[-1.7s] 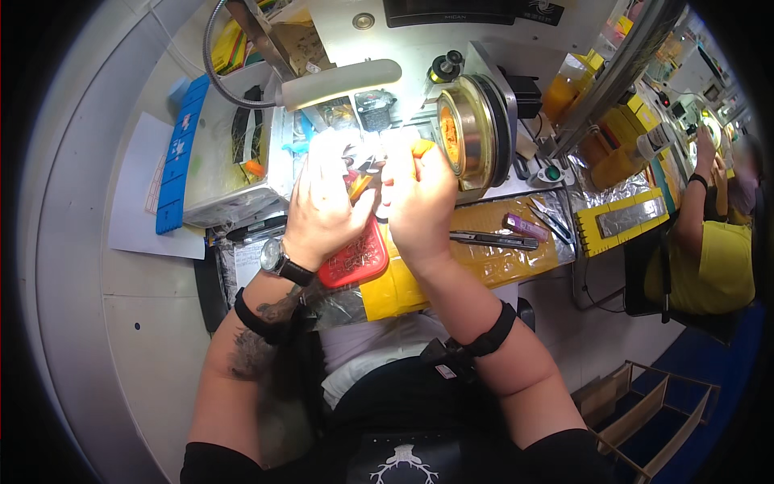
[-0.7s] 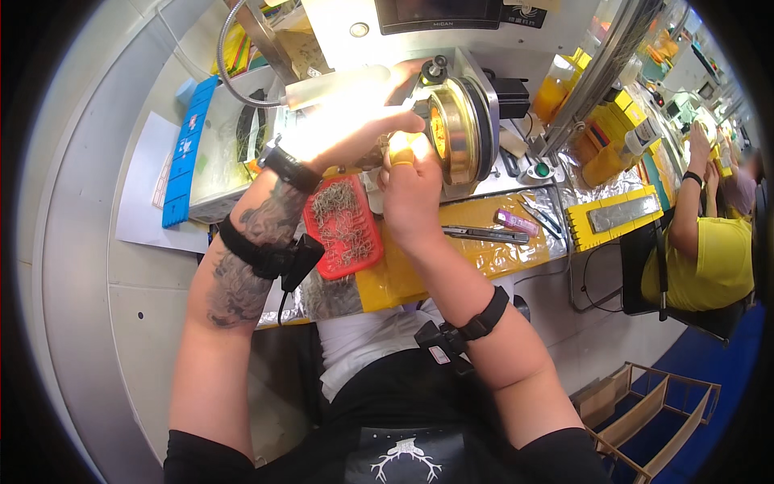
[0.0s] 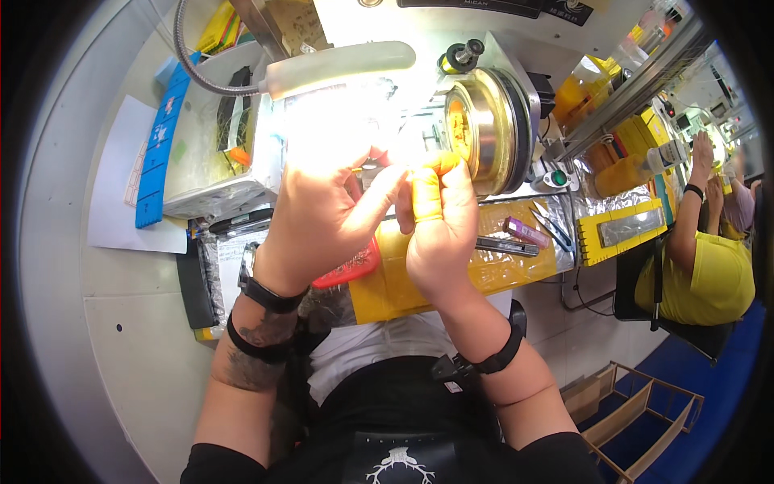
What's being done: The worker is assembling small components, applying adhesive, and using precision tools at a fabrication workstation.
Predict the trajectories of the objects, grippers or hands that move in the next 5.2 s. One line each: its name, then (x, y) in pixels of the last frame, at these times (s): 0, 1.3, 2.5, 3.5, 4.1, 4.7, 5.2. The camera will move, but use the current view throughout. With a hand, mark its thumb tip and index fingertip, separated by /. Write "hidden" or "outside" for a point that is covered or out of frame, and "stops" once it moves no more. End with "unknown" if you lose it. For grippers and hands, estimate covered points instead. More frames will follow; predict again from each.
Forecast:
small white glue bottle with teal nozzle: hidden (701, 207) (600, 185) (553, 156) hidden hidden hidden
small beige sponge block: hidden hidden hidden hidden (541, 199) (447, 172) (515, 224)
left hand: (393, 173)/(383, 162) (412, 179)/(415, 172) (395, 191)/(412, 174) (389, 179)/(395, 170) (392, 178)/(396, 170) (402, 184)/(406, 170) (402, 185)/(407, 172)
right hand: (417, 174)/(410, 179) (730, 238)/(718, 186) (652, 182)/(622, 127) (551, 186)/(551, 170) (537, 206)/(543, 197) (436, 196)/(474, 166) (507, 246)/(549, 227)

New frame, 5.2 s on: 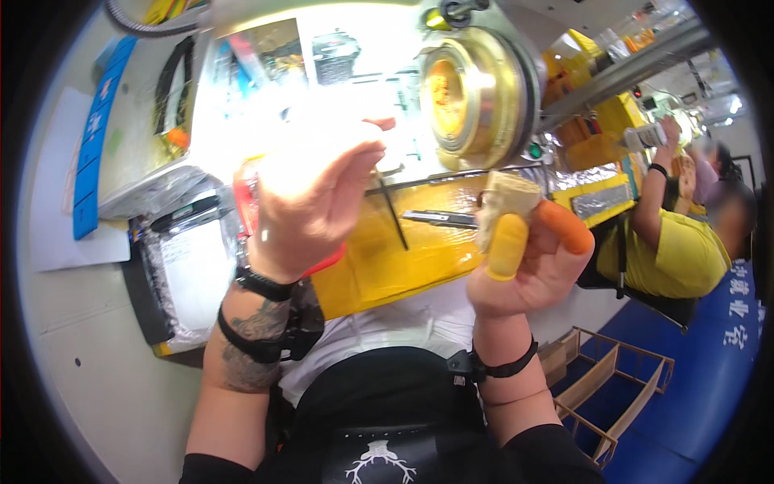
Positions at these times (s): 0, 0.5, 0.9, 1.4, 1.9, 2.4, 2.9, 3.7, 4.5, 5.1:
black and silver utility knife: (450, 219) (450, 219) (450, 219) (450, 219) (450, 219) (473, 220) (513, 239) (482, 213) (487, 218) (512, 231)
small beige sponge block: (508, 201) (516, 131) (514, 125) stops
left hand: (373, 156)/(382, 139) (371, 145)/(375, 135) (366, 150)/(373, 141) (366, 150)/(373, 142) (371, 146)/(380, 134) (375, 149)/(379, 134) (375, 150)/(380, 133) (374, 147)/(381, 138) (384, 159)/(386, 158) (405, 98)/(392, 102)
right hand: (497, 224)/(543, 205) (513, 128)/(513, 111) (519, 150)/(526, 125) (516, 132)/(515, 113) (505, 231)/(505, 205) (510, 234)/(518, 215) (500, 255)/(508, 218) (459, 224)/(482, 180) (510, 228)/(517, 206) (500, 109)/(494, 97)

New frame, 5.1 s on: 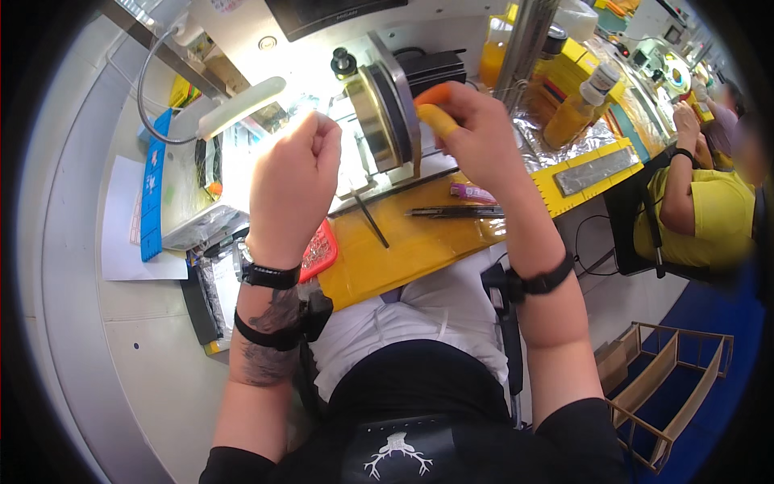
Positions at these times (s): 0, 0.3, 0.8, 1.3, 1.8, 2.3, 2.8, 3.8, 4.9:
left hand: (337, 135)/(335, 140) (351, 122)/(356, 130) (490, 221)/(509, 166) (545, 188)/(564, 125) (568, 183)/(584, 70) (555, 188)/(584, 88) (543, 217)/(559, 179) (527, 307)/(562, 288) (581, 222)/(601, 188)
right hand: (430, 115)/(425, 108) (386, 121)/(373, 118) (594, 166)/(585, 152) (680, 181)/(669, 172) unknown

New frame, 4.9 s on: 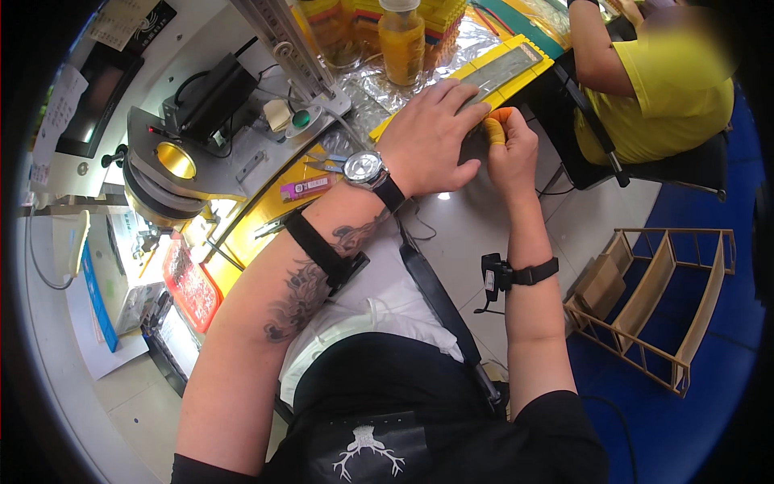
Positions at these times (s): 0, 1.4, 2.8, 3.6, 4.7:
left hand: (472, 157)/(484, 106) (200, 327)/(186, 314) (107, 275)/(103, 265) (192, 294)/(187, 293) (182, 297)/(178, 292)
right hand: (490, 124)/(491, 120) (166, 240)/(167, 231) (249, 270)/(244, 263) (271, 253)/(256, 244) (197, 289)/(189, 281)

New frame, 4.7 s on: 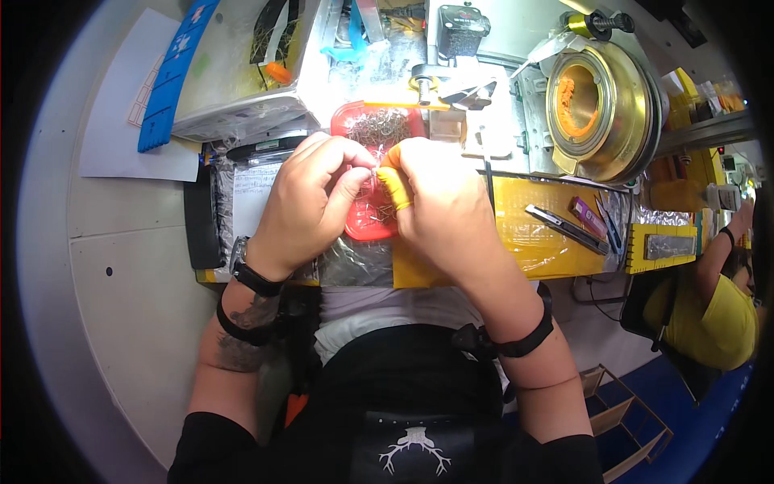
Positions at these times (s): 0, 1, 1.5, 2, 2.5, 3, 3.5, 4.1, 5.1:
left hand: (363, 175)/(363, 164) (412, 120)/(418, 108) (444, 85)/(460, 63) (428, 111)/(452, 82) (431, 117)/(451, 87) (415, 136)/(413, 76) (436, 49)/(472, 27) (444, 80)/(462, 65) (533, 310)/(561, 268)
right hand: (396, 184)/(396, 168) (465, 127)/(465, 129) (498, 92)/(486, 89) (486, 92)/(481, 85) (487, 87)/(481, 89) (476, 100)/(475, 92) (483, 105)/(477, 91) (585, 250)/(594, 250) (549, 273)/(543, 279)

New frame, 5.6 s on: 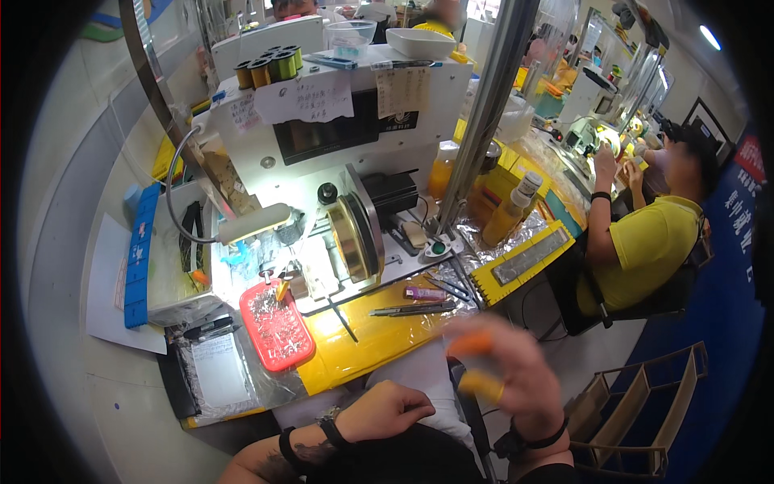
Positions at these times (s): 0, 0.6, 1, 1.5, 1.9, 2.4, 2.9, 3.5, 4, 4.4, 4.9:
left hand: (429, 414)/(430, 410) (399, 370)/(392, 370) (367, 348)/(360, 351) (317, 297)/(315, 300) (333, 266)/(324, 239) (311, 274)/(313, 266) (267, 293)/(263, 286) (333, 292)/(327, 283) (284, 292)/(288, 288) (254, 275)/(254, 280) (269, 283)/(254, 262)
right hand: (459, 381)/(459, 351) (389, 391)/(387, 338) (381, 356)/(382, 337) (449, 212)/(443, 211) (365, 240)/(354, 236) (370, 235)/(364, 233) (408, 238)/(404, 230) (400, 237)/(394, 228) (401, 238)/(398, 228) (396, 234)/(396, 225) (407, 232)/(405, 226)

